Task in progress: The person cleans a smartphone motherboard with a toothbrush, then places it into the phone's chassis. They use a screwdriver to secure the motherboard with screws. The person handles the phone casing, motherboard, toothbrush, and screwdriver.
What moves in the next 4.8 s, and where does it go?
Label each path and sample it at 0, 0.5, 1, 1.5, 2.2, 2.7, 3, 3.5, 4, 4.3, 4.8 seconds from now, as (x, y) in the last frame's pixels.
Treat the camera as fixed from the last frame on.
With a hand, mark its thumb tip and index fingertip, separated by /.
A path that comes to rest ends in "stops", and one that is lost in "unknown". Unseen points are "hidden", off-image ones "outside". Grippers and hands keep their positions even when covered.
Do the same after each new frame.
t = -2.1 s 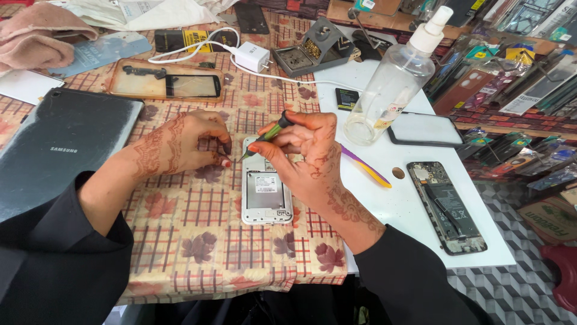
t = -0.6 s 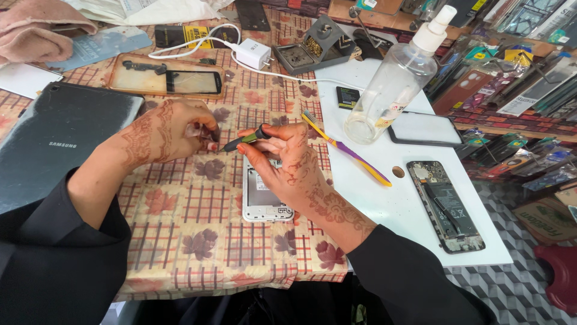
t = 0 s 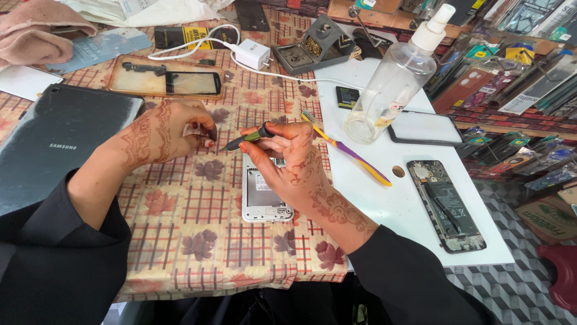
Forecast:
green and black precision screwdriver: (248, 138) (241, 139) (242, 138) (251, 132) (297, 114) stops
left hand: (199, 144)/(212, 128) (206, 147)/(212, 135) (201, 145)/(211, 129) (204, 149)/(214, 134) (217, 145)/(243, 129) (219, 153)/(254, 148) (223, 152)/(255, 147) (219, 153)/(255, 147) (223, 153)/(264, 147) (231, 155)/(266, 153) (223, 159)/(268, 153)
right hand: (251, 152)/(271, 133) (246, 152)/(265, 135) (246, 152)/(265, 133) (256, 143)/(282, 124) (296, 118)/(325, 89) (291, 120)/(313, 91) (290, 120)/(313, 91) (290, 119)/(312, 91) (289, 119)/(310, 90) (289, 119)/(310, 90) (294, 115)/(316, 86)

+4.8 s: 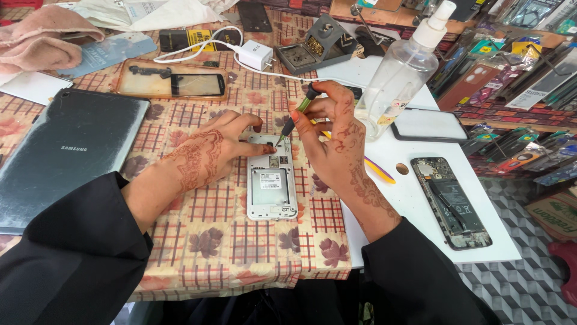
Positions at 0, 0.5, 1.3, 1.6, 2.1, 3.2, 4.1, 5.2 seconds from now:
green and black precision screwdriver: (297, 115) (298, 114) (295, 116) (295, 115) (294, 115) (290, 119) (287, 124) (287, 124)
left hand: (228, 159)/(272, 153) (226, 143)/(265, 142) (223, 155)/(267, 151) (223, 154)/(266, 149) (224, 150)/(262, 148) (226, 152)/(263, 149) (225, 156)/(265, 150) (255, 180)/(263, 154)
right hand: (297, 115)/(319, 85) (297, 114)/(321, 84) (296, 116)/(315, 86) (294, 116)/(315, 86) (294, 116)/(315, 86) (284, 127)/(307, 90) (279, 136)/(305, 105) (280, 138)/(305, 101)

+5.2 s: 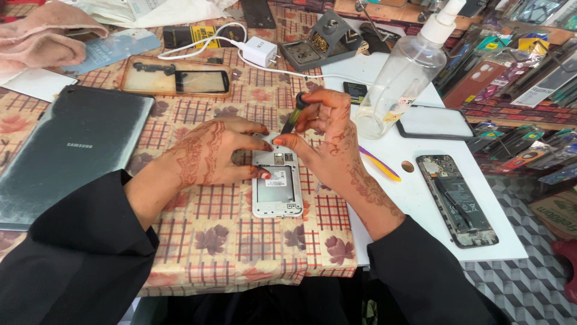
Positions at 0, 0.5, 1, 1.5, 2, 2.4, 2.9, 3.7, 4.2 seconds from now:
green and black precision screwdriver: (291, 121) (298, 114) (299, 118) (298, 117) (294, 122) (296, 119) (297, 121) (277, 132) (277, 132)
left hand: (259, 177)/(267, 151) (232, 129)/(240, 115) (227, 137)/(240, 123) (235, 152)/(243, 137) (239, 161)/(252, 152) (224, 146)/(239, 132) (226, 143)/(236, 127) (220, 140)/(229, 129) (219, 139)/(228, 127)
right hand: (285, 136)/(310, 98) (293, 128)/(315, 96) (295, 119)/(318, 99) (292, 119)/(314, 93) (288, 118)/(310, 95) (290, 119)/(313, 92) (285, 125)/(328, 97) (268, 137)/(306, 109) (268, 137)/(305, 107)

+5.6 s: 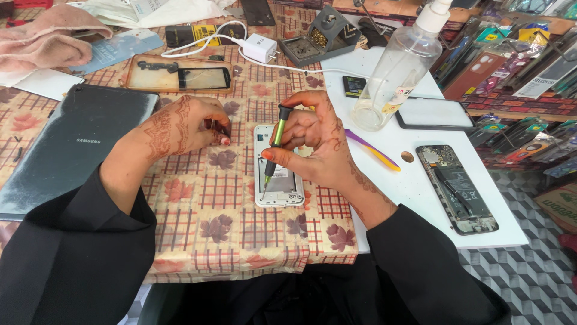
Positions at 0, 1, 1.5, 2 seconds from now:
green and black precision screwdriver: (275, 149) (272, 152) (277, 165) (278, 168)
right hand: (268, 155)/(287, 102) (266, 161)/(281, 109) (272, 187)/(294, 139) (272, 185)/(293, 141)

